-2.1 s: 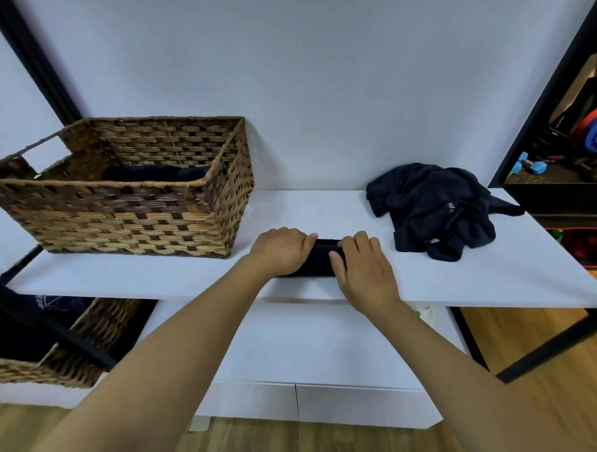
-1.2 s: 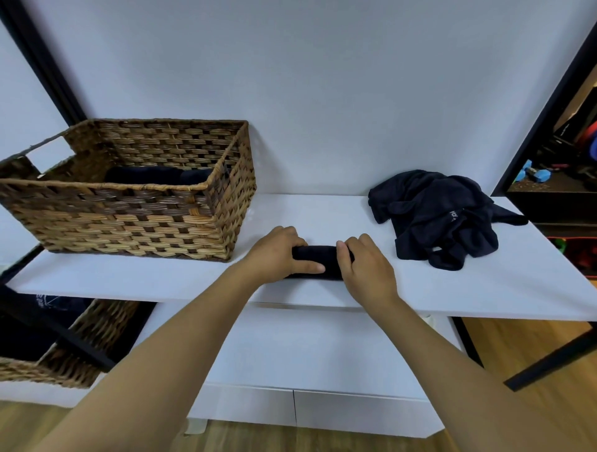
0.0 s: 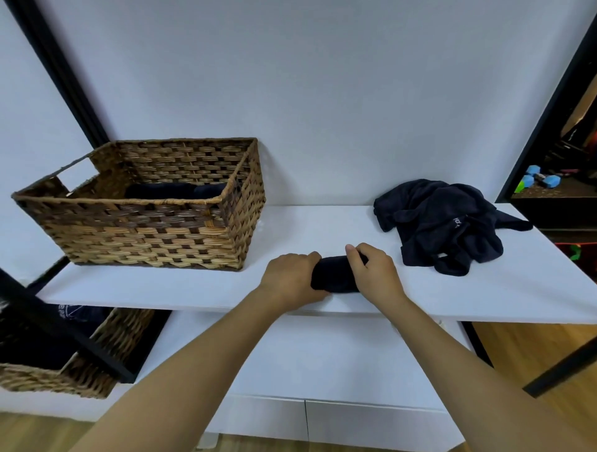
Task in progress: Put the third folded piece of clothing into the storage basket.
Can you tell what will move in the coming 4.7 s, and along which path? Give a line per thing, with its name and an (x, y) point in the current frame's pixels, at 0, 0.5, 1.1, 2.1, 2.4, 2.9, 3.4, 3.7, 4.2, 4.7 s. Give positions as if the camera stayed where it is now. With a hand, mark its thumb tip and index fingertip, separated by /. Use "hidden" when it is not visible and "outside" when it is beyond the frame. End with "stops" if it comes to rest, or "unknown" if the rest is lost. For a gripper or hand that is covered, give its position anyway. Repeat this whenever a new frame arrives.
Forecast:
rolled navy towel: (331, 274) (309, 245) (286, 184) (174, 203) (176, 214) (175, 214) (174, 217) (177, 216) (172, 213) (168, 216)
left hand: (328, 289)/(316, 265) (322, 261)/(300, 254) (250, 188)/(255, 152) (126, 205)/(139, 186) (129, 215)/(149, 193) (130, 214)/(141, 198) (127, 208)/(141, 201) (130, 216)/(148, 202) (128, 211)/(139, 194) (142, 184)/(146, 164)
right hand: (350, 248)/(357, 268) (317, 243)/(320, 236) (268, 197)/(279, 152) (156, 205)/(176, 192) (167, 215)/(178, 198) (163, 215)/(177, 196) (165, 213)/(180, 205) (169, 214)/(182, 202) (164, 214)/(180, 197) (162, 189)/(174, 176)

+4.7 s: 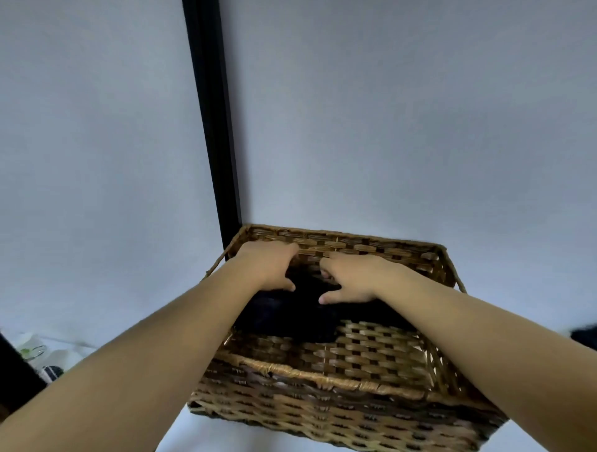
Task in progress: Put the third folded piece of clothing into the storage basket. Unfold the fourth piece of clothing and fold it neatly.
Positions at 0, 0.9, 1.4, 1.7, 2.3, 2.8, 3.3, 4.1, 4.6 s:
left hand: (294, 288)/(293, 257) outside outside outside outside outside (581, 273)/(594, 290) (544, 357)/(548, 365) outside
right hand: (319, 299)/(327, 277) outside outside outside outside outside outside outside outside

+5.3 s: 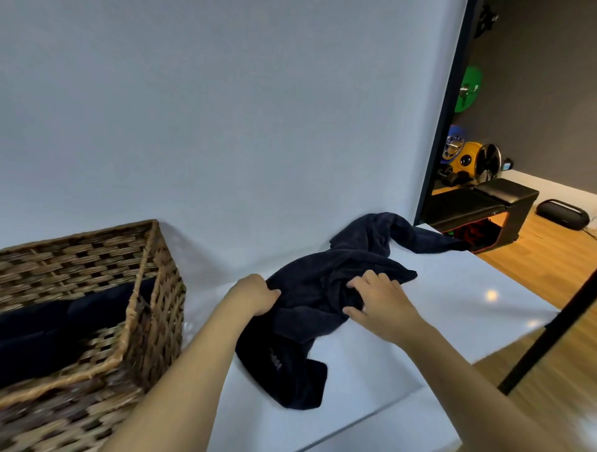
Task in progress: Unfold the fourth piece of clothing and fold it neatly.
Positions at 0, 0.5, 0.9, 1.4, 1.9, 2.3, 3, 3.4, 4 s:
navy towel with white logo: (308, 306) (308, 277) (322, 312) (321, 312) (301, 344) (305, 340) (348, 351) (339, 370) (346, 323)
left hand: (278, 291)/(259, 292) (268, 214)/(259, 225) (276, 286)/(253, 301) (271, 286)/(254, 304) (316, 289)/(302, 300) (257, 294)/(262, 308) (381, 350)/(353, 324) (357, 356)/(344, 344) (244, 243)/(253, 265)
right hand: (345, 305)/(348, 284) (397, 222)/(384, 225) (376, 277)/(394, 296) (374, 270)/(386, 293) (297, 329)/(306, 348) (353, 353)/(364, 344) (414, 351)/(411, 352) (406, 351)/(412, 346) (426, 286)/(430, 287)

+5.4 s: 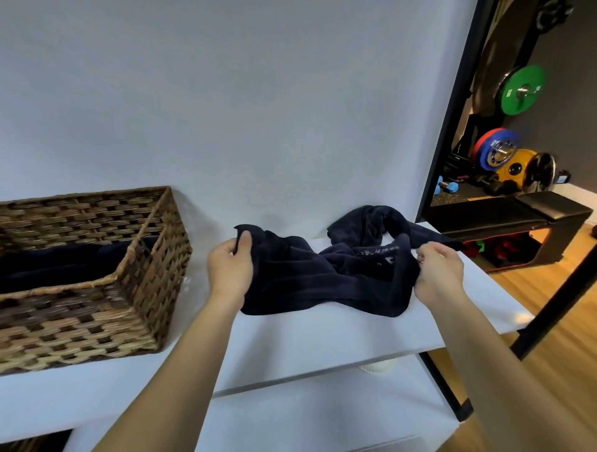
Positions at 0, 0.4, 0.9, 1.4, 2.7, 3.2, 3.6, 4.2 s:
navy towel with white logo: (322, 277) (317, 280) (313, 279) (307, 287) (288, 265) (296, 274) (256, 260) (246, 258)
left hand: (245, 232)/(253, 257) (247, 249)/(257, 256) (246, 249)/(253, 247) (277, 257)/(287, 253) (251, 204)/(258, 197) (229, 166)/(232, 166) (226, 161)/(225, 163) (151, 172)/(151, 173)
right hand: (414, 249)/(414, 246) (389, 262)/(377, 270) (378, 257)/(389, 270) (303, 253)/(296, 257) (313, 263)/(320, 263) (290, 261)/(317, 223) (269, 297)/(294, 271) (348, 240)/(346, 245)

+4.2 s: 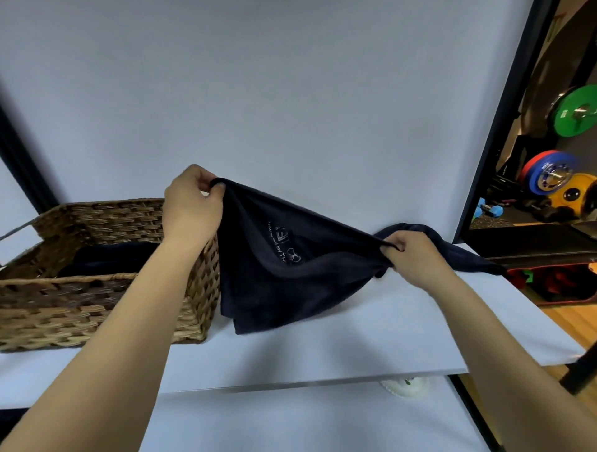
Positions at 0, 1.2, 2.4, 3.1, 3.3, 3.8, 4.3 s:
navy towel with white logo: (289, 261) (312, 227) (316, 218) (321, 157) (331, 238) (333, 303) (316, 310)
left hand: (216, 180)/(216, 181) (212, 144)/(214, 143) (191, 138)/(181, 140) (209, 120)/(203, 113) (233, 239)/(237, 239) (243, 357)/(249, 349) (237, 356)/(243, 352)
right hand: (386, 252)/(383, 257) (414, 175)/(430, 185) (473, 122)/(469, 152) (463, 113)/(458, 117) (448, 219)/(438, 238) (432, 335)/(442, 343) (417, 317)/(427, 325)

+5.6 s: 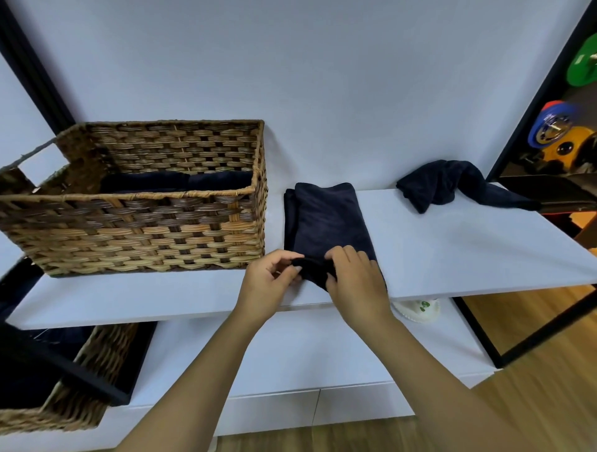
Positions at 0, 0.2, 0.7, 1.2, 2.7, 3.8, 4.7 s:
navy towel with white logo: (326, 233) (328, 235) (334, 240) (352, 255) (460, 142) (370, 243) (370, 245)
left hand: (292, 268)/(303, 256) (290, 265)/(298, 253) (294, 265)/(302, 253) (317, 265)/(325, 257) (392, 35)/(406, 29) (352, 299)/(350, 289) (342, 273)/(338, 290)
right hand: (339, 277)/(333, 264) (377, 281)/(372, 266) (388, 292)/(379, 277) (415, 303)/(409, 302) (575, 46)/(576, 46) (409, 298)/(401, 281) (412, 271)/(410, 277)

